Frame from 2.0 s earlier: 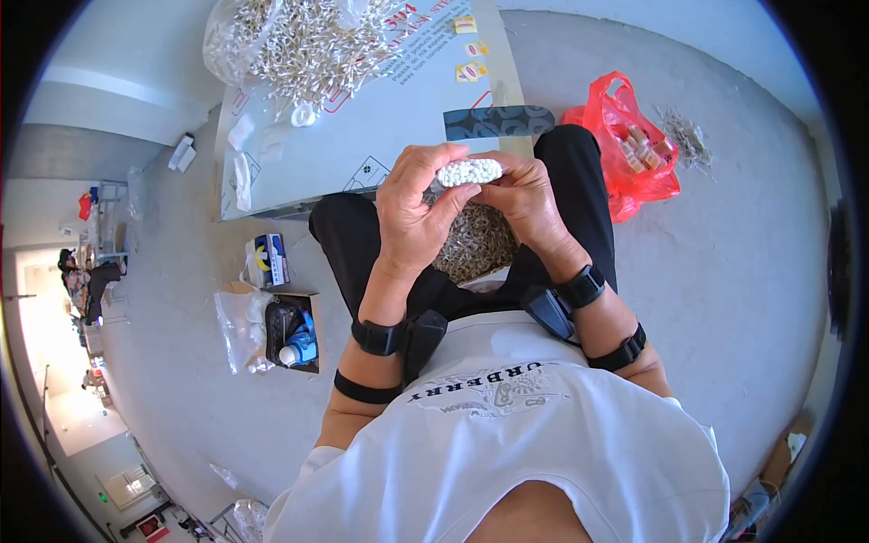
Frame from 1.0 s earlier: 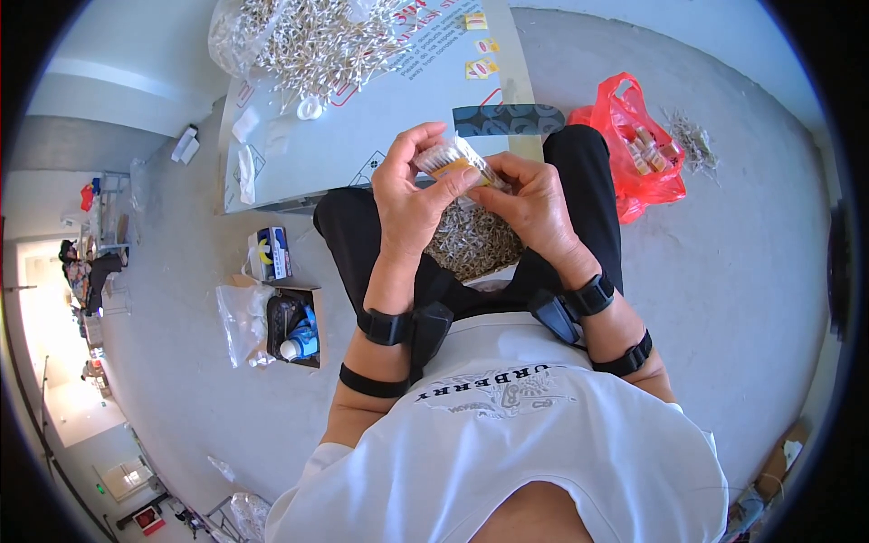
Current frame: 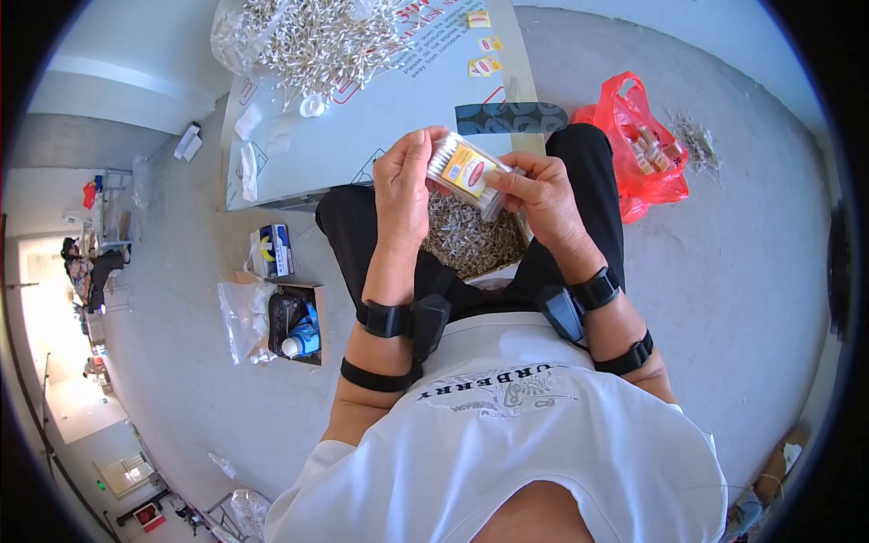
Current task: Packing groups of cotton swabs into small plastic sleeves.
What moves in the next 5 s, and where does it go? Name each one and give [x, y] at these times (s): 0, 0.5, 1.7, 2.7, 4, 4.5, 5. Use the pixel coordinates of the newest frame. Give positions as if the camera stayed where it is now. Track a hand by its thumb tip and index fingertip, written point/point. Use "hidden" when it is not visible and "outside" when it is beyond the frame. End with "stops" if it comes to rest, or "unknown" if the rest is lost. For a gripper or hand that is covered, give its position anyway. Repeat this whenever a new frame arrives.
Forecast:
filled cotton swab packet with yellow label: [467, 171] [461, 165] [483, 168] [477, 164] [485, 155] [491, 163] [575, 101]
left hand: [422, 135]/[438, 129] [442, 151]/[437, 137] [428, 140]/[459, 139] [483, 170]/[478, 147] [487, 151]/[489, 147] [487, 150]/[487, 149] [440, 157]/[446, 149]
right hand: [485, 179]/[483, 172] [524, 138]/[503, 160] [488, 180]/[484, 149] [487, 180]/[487, 151] [503, 148]/[491, 143] [494, 154]/[494, 153] [593, 105]/[591, 109]

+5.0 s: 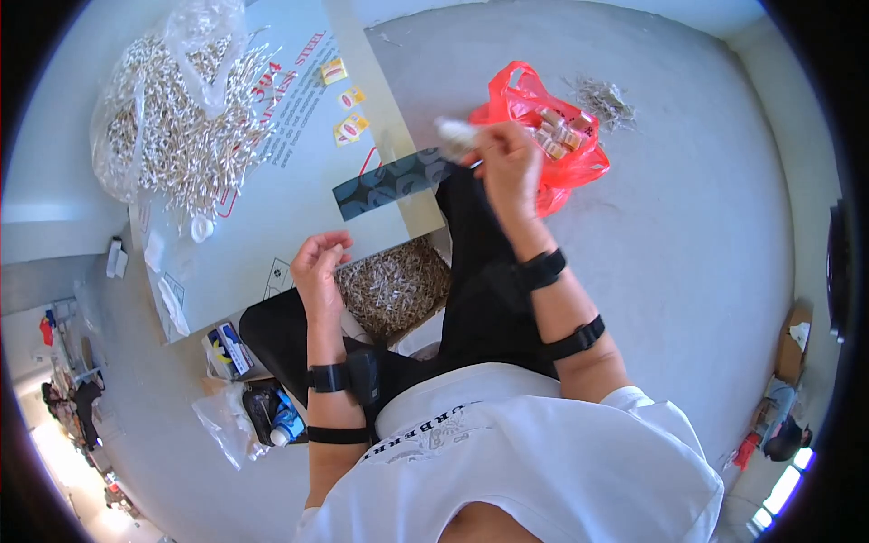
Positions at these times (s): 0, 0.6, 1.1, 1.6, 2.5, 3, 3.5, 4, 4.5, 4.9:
empty clear plastic sleeve: [186, 263] [186, 263] [186, 263] [200, 263] [336, 259] [335, 256] [331, 246] [373, 264] [392, 245] [409, 229]
left hand: [336, 246]/[340, 234] [329, 240]/[333, 238] [197, 280]/[195, 280] [216, 255]/[211, 262] [203, 227]/[206, 224] [212, 225]/[214, 223] [331, 247]/[342, 240] [361, 256]/[366, 266] [381, 266]/[373, 272] [406, 276]/[393, 281]
right hand: [480, 134]/[479, 140] [515, 134]/[510, 130] [402, 221]/[399, 223] [409, 218]/[407, 220] [350, 241]/[351, 242] [352, 242]/[354, 243] [346, 235]/[352, 234] [386, 218]/[388, 214] [374, 260]/[384, 269] [398, 267]/[405, 273]

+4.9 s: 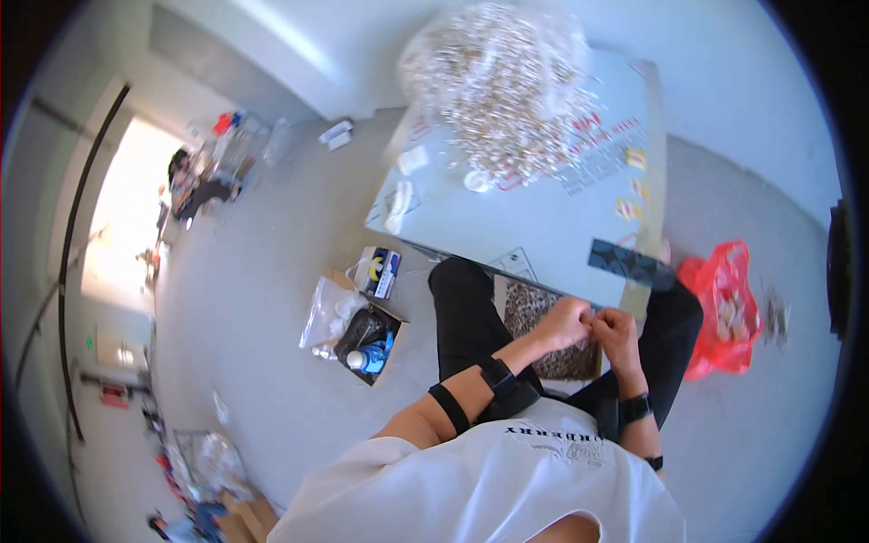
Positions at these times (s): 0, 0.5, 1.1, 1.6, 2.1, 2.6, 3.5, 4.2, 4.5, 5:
empty clear plastic sleeve: [627, 298] [641, 297] [688, 279] [680, 286] [673, 275] [669, 285] [660, 281] [667, 288] stops
small bunch of cotton swabs: hidden hidden hidden hidden hidden hidden hidden [530, 163] [547, 184] [553, 188]
left hand: [592, 331]/[582, 328] [615, 293]/[625, 283] [675, 264]/[681, 264] [669, 265]/[676, 265] [668, 258]/[665, 260] [660, 258]/[662, 257] [598, 244]/[598, 237] [540, 191]/[529, 165] [539, 218]/[535, 190] [524, 200]/[522, 172]
right hand: [594, 320]/[593, 328] [622, 301]/[624, 311] [675, 283]/[666, 287] [669, 287]/[662, 287] [662, 283]/[658, 286] [650, 286]/[648, 287] [651, 301]/[656, 309] [579, 254]/[586, 248] [576, 209]/[581, 184] [580, 209]/[584, 203]

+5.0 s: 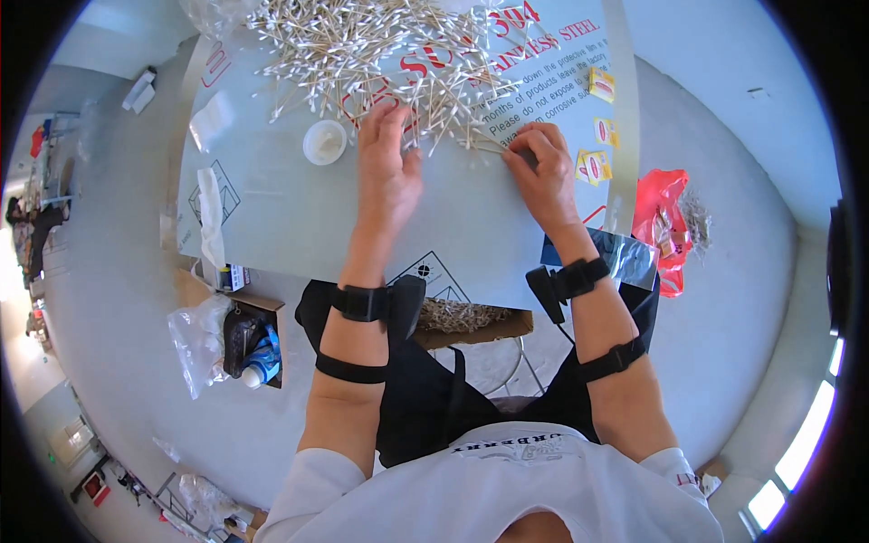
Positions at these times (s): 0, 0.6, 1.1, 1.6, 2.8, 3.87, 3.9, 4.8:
small bunch of cotton swabs: [468, 133] [495, 166] [501, 175] [512, 168] [512, 168] [512, 168] [512, 168] [502, 195]
left hand: [413, 151]/[407, 109] [454, 175]/[457, 154] [478, 177]/[472, 169] [461, 169]/[472, 154] [424, 163]/[405, 141] [427, 162]/[412, 144] [426, 161]/[412, 144] [453, 195]/[456, 176]
right hand: [510, 159]/[516, 150] [529, 188]/[534, 175] [527, 191]/[530, 178] [555, 195]/[554, 193] [468, 151]/[468, 123] [518, 269]/[523, 258] [526, 246]/[532, 234] [524, 209]/[536, 166]

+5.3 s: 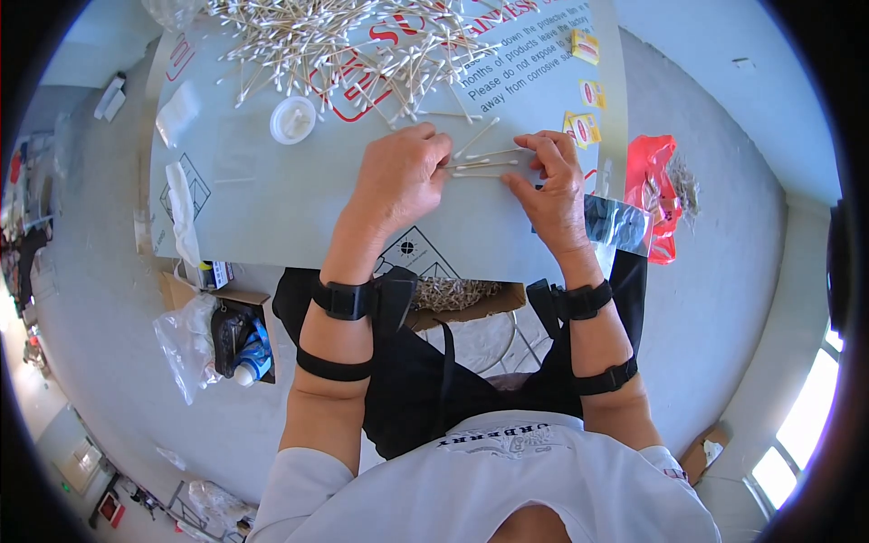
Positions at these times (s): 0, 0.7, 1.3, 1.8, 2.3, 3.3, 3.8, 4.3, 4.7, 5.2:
small bunch of cotton swabs: [485, 163] [492, 161] [486, 164] [489, 166] [501, 178] [490, 194] stops
left hand: [440, 171]/[438, 166] [459, 165]/[454, 143] [449, 169]/[455, 140] [464, 158]/[463, 136] [486, 189]/[483, 174] [416, 112]/[411, 95] [416, 113]/[409, 99] [417, 115]/[410, 97] [396, 113]/[397, 94] [424, 122]/[433, 83]
right hand: [512, 178]/[520, 143] [512, 183]/[521, 127] [501, 187]/[502, 149] [499, 186]/[501, 161] [495, 135]/[504, 113] [493, 137]/[495, 123] [460, 92]/[458, 90] [493, 126]/[501, 117] [484, 159]/[497, 149] [454, 86]/[471, 79]

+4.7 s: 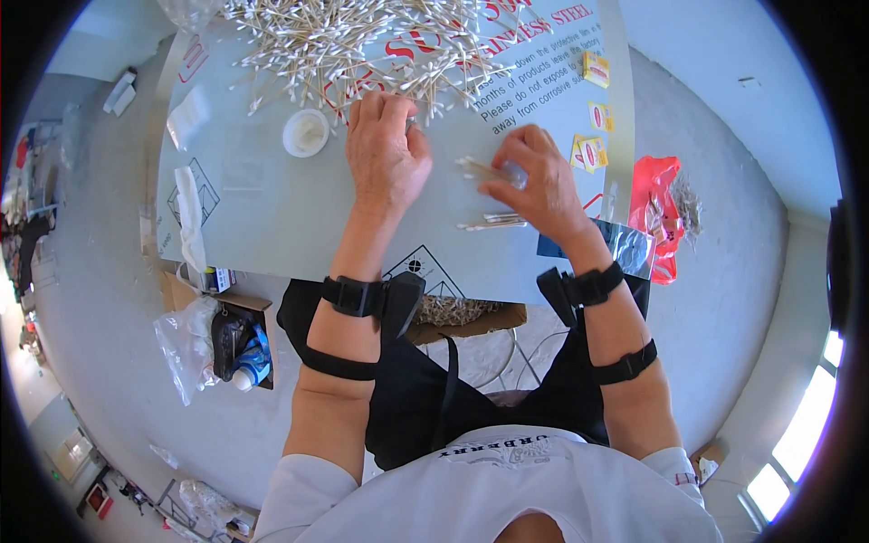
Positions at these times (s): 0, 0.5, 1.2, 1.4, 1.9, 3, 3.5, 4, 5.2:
small bunch of cotton swabs: [496, 221] [496, 221] [496, 221] [496, 221] [520, 216] [568, 237] [563, 245] [570, 237] [574, 235]
left hand: [409, 130]/[411, 112] [437, 140]/[447, 102] [454, 139]/[461, 97] [452, 137]/[459, 104] [499, 245]/[499, 184] [522, 201]/[505, 158] [527, 262]/[526, 204] [519, 206]/[488, 155] [543, 246]/[541, 188]
right hand: [494, 180]/[507, 171] [467, 106]/[484, 99] [508, 141]/[513, 146] [519, 154]/[524, 160] [531, 201]/[538, 193] [574, 210]/[561, 181] [588, 217]/[573, 194] [585, 207]/[571, 179] [588, 226]/[596, 211]

